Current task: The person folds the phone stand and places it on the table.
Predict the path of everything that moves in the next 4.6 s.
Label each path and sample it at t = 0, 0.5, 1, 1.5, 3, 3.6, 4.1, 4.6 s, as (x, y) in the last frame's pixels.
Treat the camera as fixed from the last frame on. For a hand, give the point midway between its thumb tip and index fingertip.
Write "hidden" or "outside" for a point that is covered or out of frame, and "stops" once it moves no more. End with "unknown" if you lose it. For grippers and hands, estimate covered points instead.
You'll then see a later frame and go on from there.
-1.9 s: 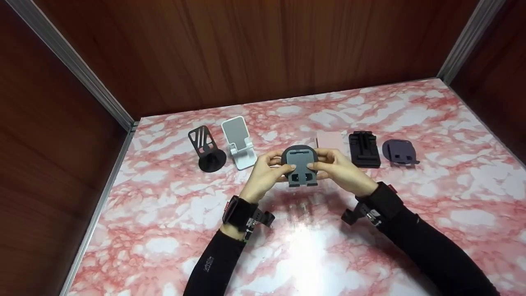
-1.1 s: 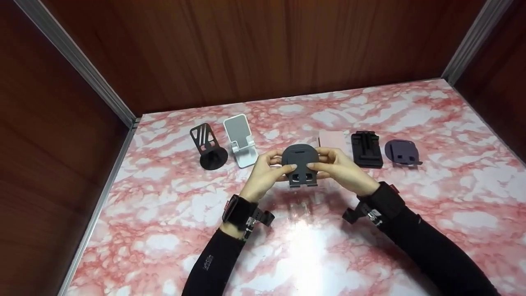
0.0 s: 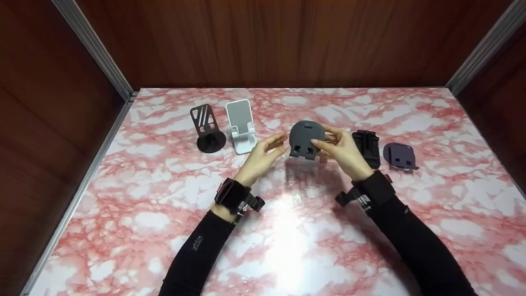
dark gray round phone stand with solid plate: (307, 139) (299, 142) (299, 141) (296, 143) (309, 144) stops
white folding phone stand: (242, 127) (242, 127) (242, 127) (242, 127) (242, 127) (242, 126) (242, 127) (257, 133)
left hand: (290, 137) (288, 136) (289, 139) (288, 139) (242, 110) (236, 112) (236, 117) (252, 122)

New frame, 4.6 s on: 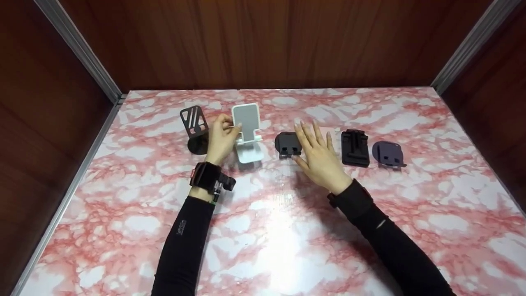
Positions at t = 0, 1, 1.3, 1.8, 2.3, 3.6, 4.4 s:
white folding phone stand: (247, 133) (278, 140) (279, 141) (280, 142) (281, 144) stops
left hand: (243, 122) (273, 128) (274, 128) (274, 129) (275, 128) (269, 128) (275, 143)

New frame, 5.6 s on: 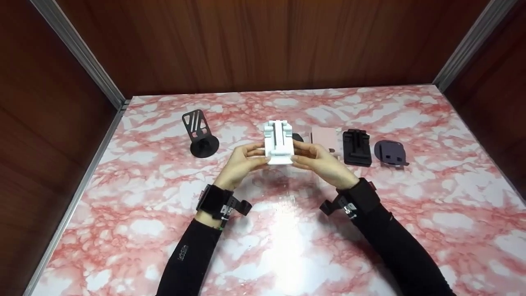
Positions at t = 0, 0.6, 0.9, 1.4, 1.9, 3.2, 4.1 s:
white folding phone stand: (279, 142) (261, 141) (260, 143) (258, 144) (256, 140) stops
left hand: (273, 149) (257, 143) (257, 146) (257, 147) (255, 138) (191, 115) (200, 125)
right hand: (294, 146) (308, 138) (308, 139) stops

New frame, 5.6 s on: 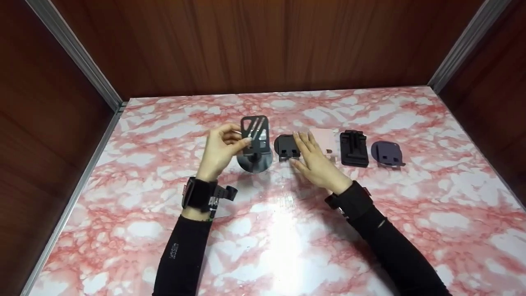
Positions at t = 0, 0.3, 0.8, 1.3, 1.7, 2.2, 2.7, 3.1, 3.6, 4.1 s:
black slotted phone stand with round base: (255, 145) (266, 148) (276, 152) (278, 151) (280, 151) (283, 151) (284, 151) (283, 152) (281, 151) (283, 147)
left hand: (253, 134) (264, 139) (274, 143) (274, 139) (275, 141) (276, 146) (276, 149) (277, 151) (275, 150) (275, 137)
right hand: (297, 144) (293, 144) (289, 157) (293, 155) (295, 154) (298, 153) (300, 146) stops

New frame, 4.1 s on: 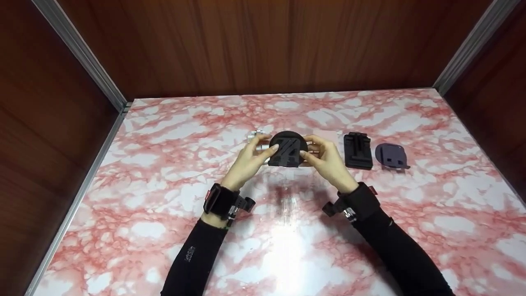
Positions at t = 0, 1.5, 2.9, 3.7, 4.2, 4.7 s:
black slotted phone stand with round base: (287, 149) (284, 150) (284, 154) (284, 155) (281, 153) (255, 143)
left hand: (279, 139) (281, 142) (282, 147) (283, 146) (280, 146) (253, 133)

